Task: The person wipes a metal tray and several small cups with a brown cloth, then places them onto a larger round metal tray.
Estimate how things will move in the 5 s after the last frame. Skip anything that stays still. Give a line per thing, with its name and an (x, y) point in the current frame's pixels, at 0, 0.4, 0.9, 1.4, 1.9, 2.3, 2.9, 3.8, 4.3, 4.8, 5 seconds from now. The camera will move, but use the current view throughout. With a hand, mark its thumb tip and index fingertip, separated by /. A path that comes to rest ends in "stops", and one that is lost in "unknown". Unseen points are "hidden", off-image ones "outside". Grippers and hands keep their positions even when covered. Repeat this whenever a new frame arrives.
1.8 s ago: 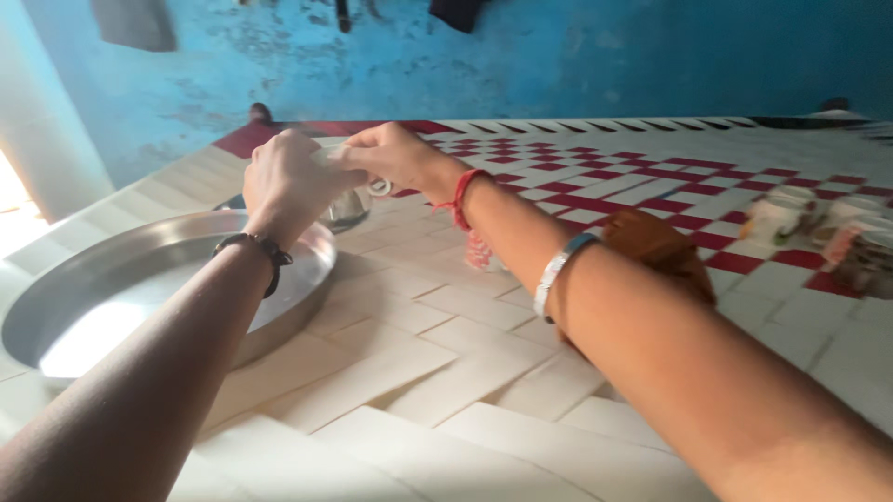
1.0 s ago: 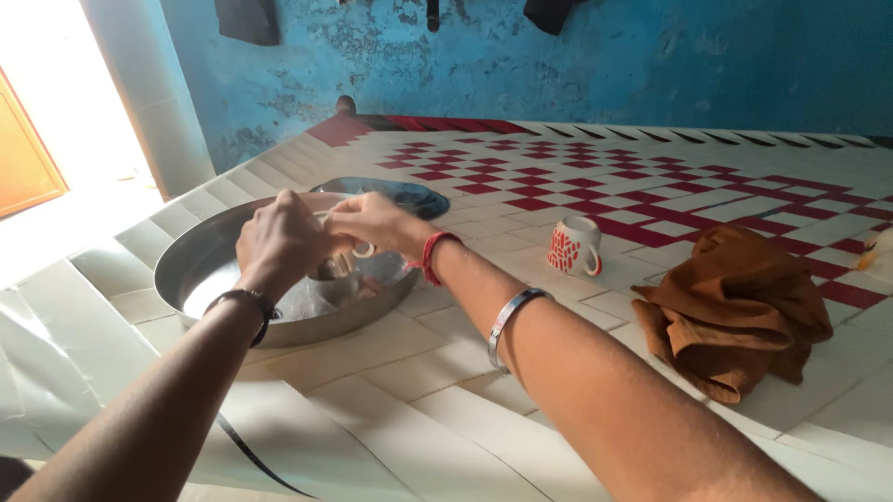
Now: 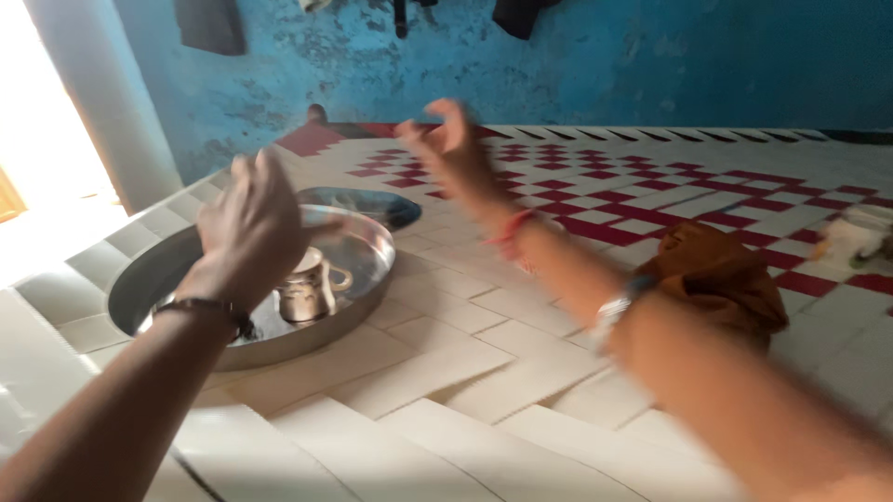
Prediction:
white cup with red pattern: (542, 247) (542, 247) (538, 245) (560, 255) (552, 247) (554, 234) (548, 235) (548, 231) (557, 230) (566, 216) (553, 233)
brown cloth: (714, 283) (714, 283) (712, 295) (709, 269) (708, 251) (674, 270) (652, 282) (644, 294) (665, 290) (641, 284) (653, 289)
left hand: (352, 232)/(280, 171) (544, 259)/(490, 208) (571, 271)/(514, 211) (585, 275)/(553, 226) (564, 265)/(547, 229) (566, 250)/(546, 210) (559, 253)/(549, 205) (583, 239)/(539, 190) (584, 248)/(564, 189) (552, 179)/(549, 192) (529, 197)/(552, 223)
right hand: (407, 141)/(424, 125) (565, 278)/(584, 266) (650, 275)/(672, 257) (568, 234)/(571, 224) (564, 230)/(569, 225) (577, 218)/(577, 203) (568, 218)/(566, 210) (580, 225)/(569, 223) (582, 212)/(576, 203) (591, 194)/(613, 192) (577, 209)/(573, 195)

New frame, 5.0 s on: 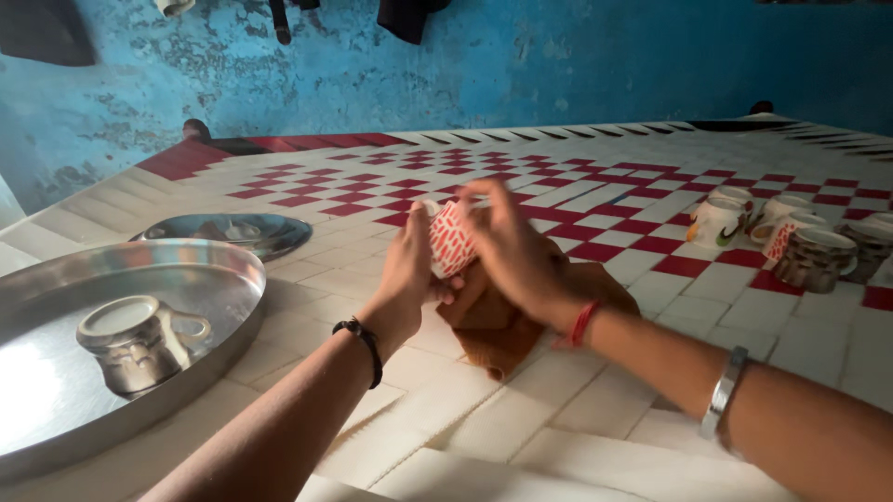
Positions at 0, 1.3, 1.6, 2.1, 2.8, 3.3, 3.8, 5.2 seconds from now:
white cup with red pattern: (449, 237) (450, 239) (458, 230) (445, 251) (285, 203) (200, 260) (198, 290) hidden
brown cloth: (502, 314) (515, 306) (541, 299) (554, 286) stops
left hand: (418, 203)/(447, 227) (435, 211)/(458, 250) (431, 193)/(461, 231) (473, 244)/(415, 227) (317, 215)/(269, 184) (229, 256)/(192, 243) (214, 299)/(185, 266) (653, 207)/(649, 200)
right hand: (462, 213)/(461, 198) (442, 274)/(426, 234) (490, 243)/(482, 186) (528, 228)/(537, 196) (288, 184)/(285, 160) (205, 246)/(202, 223) (207, 264)/(204, 266) (696, 184)/(699, 182)

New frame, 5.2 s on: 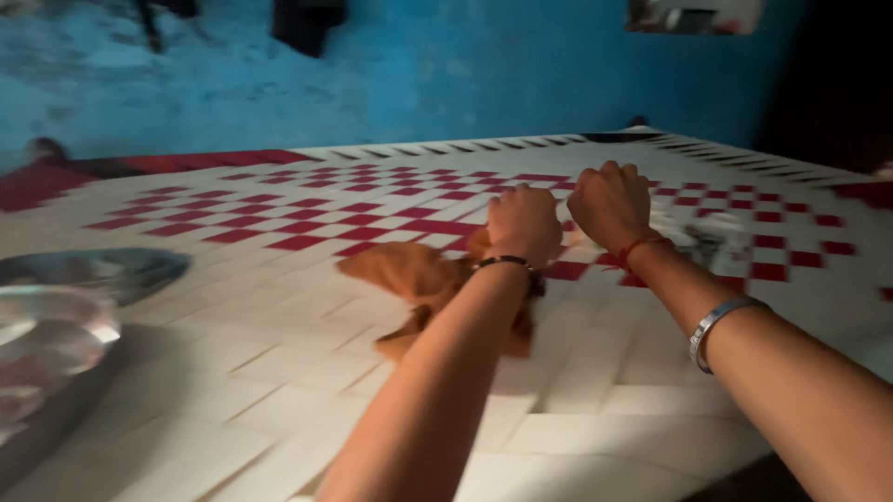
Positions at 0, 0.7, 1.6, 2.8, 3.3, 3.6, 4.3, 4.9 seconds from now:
brown cloth: (433, 289) (433, 289) (433, 289) (433, 289) (433, 289) (433, 289) (459, 308) (409, 365)
white cup with red pattern: hidden hidden hidden (527, 201) (299, 262) (266, 307) (244, 311) (244, 311)
grey-brown patterned cup: hidden hidden hidden (545, 208) (385, 272) (363, 296) (363, 291) (351, 272)
left hand: (547, 221)/(543, 214) (637, 248)/(616, 212) (648, 247)/(659, 217) (517, 199)/(496, 153) (310, 264)/(274, 237) (285, 309)/(252, 269) (379, 307)/(347, 262) (374, 278)/(317, 222)
right hand: (581, 197)/(583, 195) (641, 242)/(660, 211) (667, 240)/(682, 217) (528, 172)/(541, 189) (363, 235)/(377, 245) (338, 266)/(357, 274) (412, 260)/(439, 251) (337, 251)/(339, 229)

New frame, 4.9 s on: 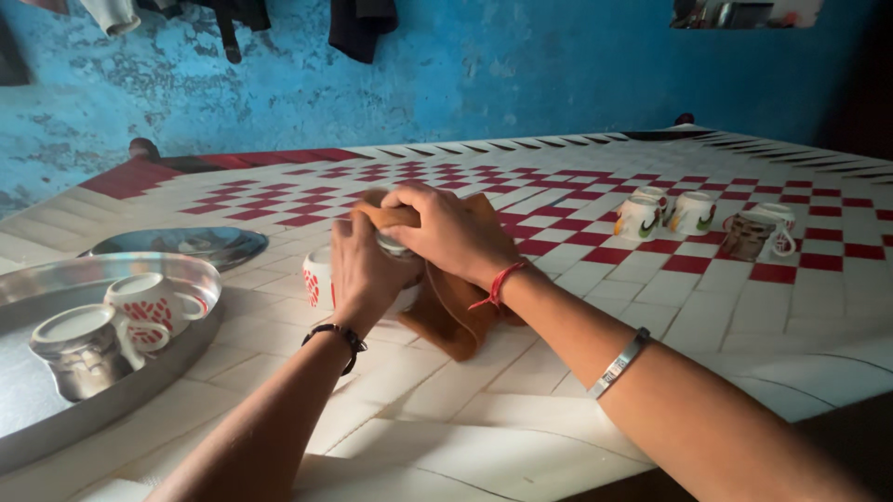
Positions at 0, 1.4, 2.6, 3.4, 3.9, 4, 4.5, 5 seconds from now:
brown cloth: (458, 293) (433, 295) (426, 289) (422, 299) (419, 266) (412, 267) (397, 291) (428, 297)
grey-brown patterned cup: (396, 254) (367, 207) (386, 211) (379, 199) (374, 191) (373, 200) (353, 207) (375, 202)
left hand: (416, 261)/(367, 208) (393, 218)/(356, 185) (393, 224)/(375, 175) (378, 214)/(358, 165) (389, 172)/(363, 152) (356, 166)/(353, 164) (327, 172)/(364, 197) (366, 173)/(358, 181)
right hand: (386, 232)/(388, 213) (386, 209)/(384, 194) (392, 193)/(391, 180) (374, 216)/(369, 195) (415, 161)/(419, 151) (408, 162)/(413, 154) (359, 212)/(360, 191) (388, 221)/(381, 219)

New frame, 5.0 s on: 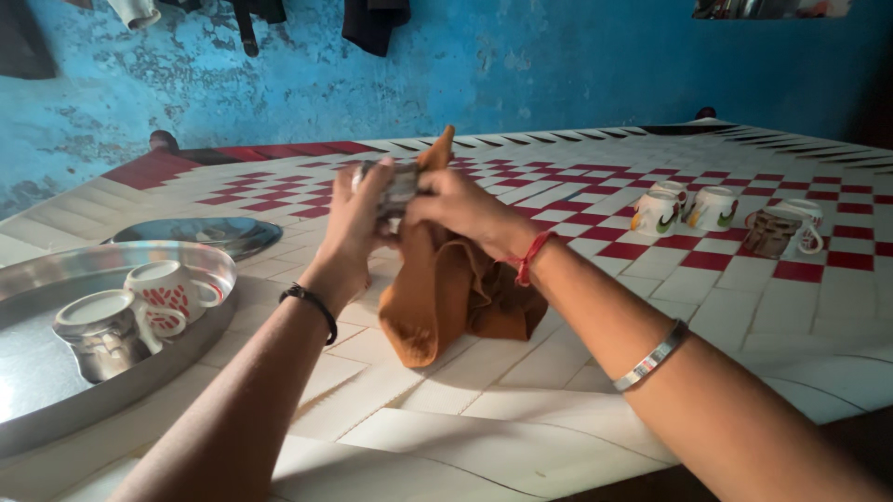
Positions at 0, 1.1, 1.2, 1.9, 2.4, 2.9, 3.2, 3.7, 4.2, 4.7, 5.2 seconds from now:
brown cloth: (446, 286) (445, 298) (441, 297) (440, 280) (442, 278) (454, 264) (458, 264) (452, 291) (444, 277) (450, 293) (447, 280)
grey-brown patterned cup: (392, 192) (371, 194) (370, 193) (395, 186) (380, 181) (412, 169) (412, 168) (394, 194) (396, 179) (388, 189) (395, 168)
left hand: (383, 163)/(375, 172) (350, 152)/(370, 194) (343, 154)/(373, 193) (389, 164)/(388, 172) (367, 150)/(385, 182) (383, 160)/(386, 216) (404, 162)/(419, 171) (385, 165)/(399, 199) (367, 147)/(391, 161) (360, 144)/(392, 172) (368, 151)/(396, 178)
right hand: (404, 211)/(397, 210) (391, 236)/(383, 198) (395, 222)/(385, 185) (421, 182)/(417, 178) (406, 189)/(414, 116) (443, 159)/(463, 106) (443, 158)/(456, 129) (413, 191)/(398, 105) (416, 172)/(447, 118) (408, 198)/(392, 121) (414, 174)/(455, 90)

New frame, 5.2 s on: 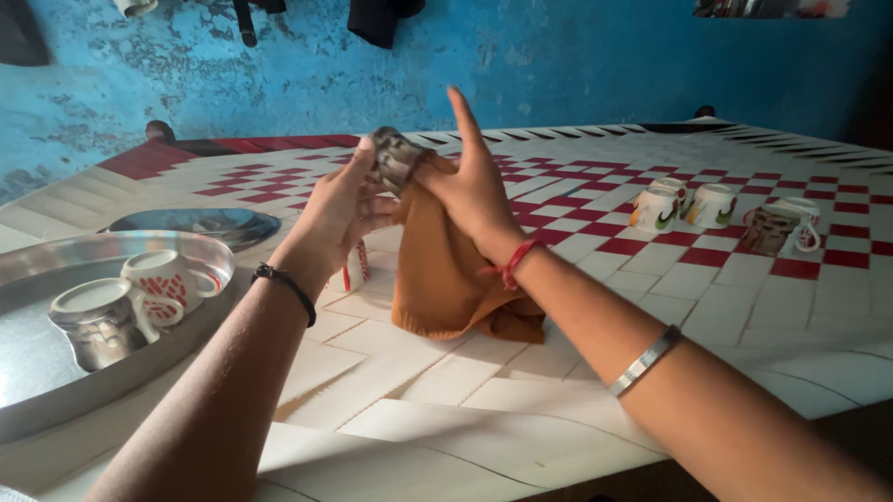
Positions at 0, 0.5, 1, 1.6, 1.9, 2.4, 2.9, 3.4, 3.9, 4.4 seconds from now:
brown cloth: (446, 275) (450, 284) (443, 274) (449, 293) (458, 267) (459, 274) (464, 270) (458, 297) (443, 304) (465, 300)
grey-brown patterned cup: (395, 160) (393, 172) (385, 172) (373, 182) (394, 151) (394, 156) (356, 159) (370, 165) (385, 170) hidden
left hand: (367, 143)/(395, 172) (369, 146)/(375, 188) (369, 136)/(385, 172) (356, 140)/(375, 190) (344, 127)/(379, 176) (380, 147)/(391, 168) (332, 139)/(371, 163) (395, 188)/(381, 168) (391, 185)/(378, 174) (414, 214)/(410, 174)
right hand: (414, 167)/(457, 82) (407, 185)/(413, 117) (413, 164)/(408, 166) (398, 211)/(400, 202) (423, 151)/(412, 160) (412, 166)/(413, 181) (420, 153)/(434, 147) (386, 182)/(395, 163) (389, 178)/(392, 152) (394, 171)/(422, 173)

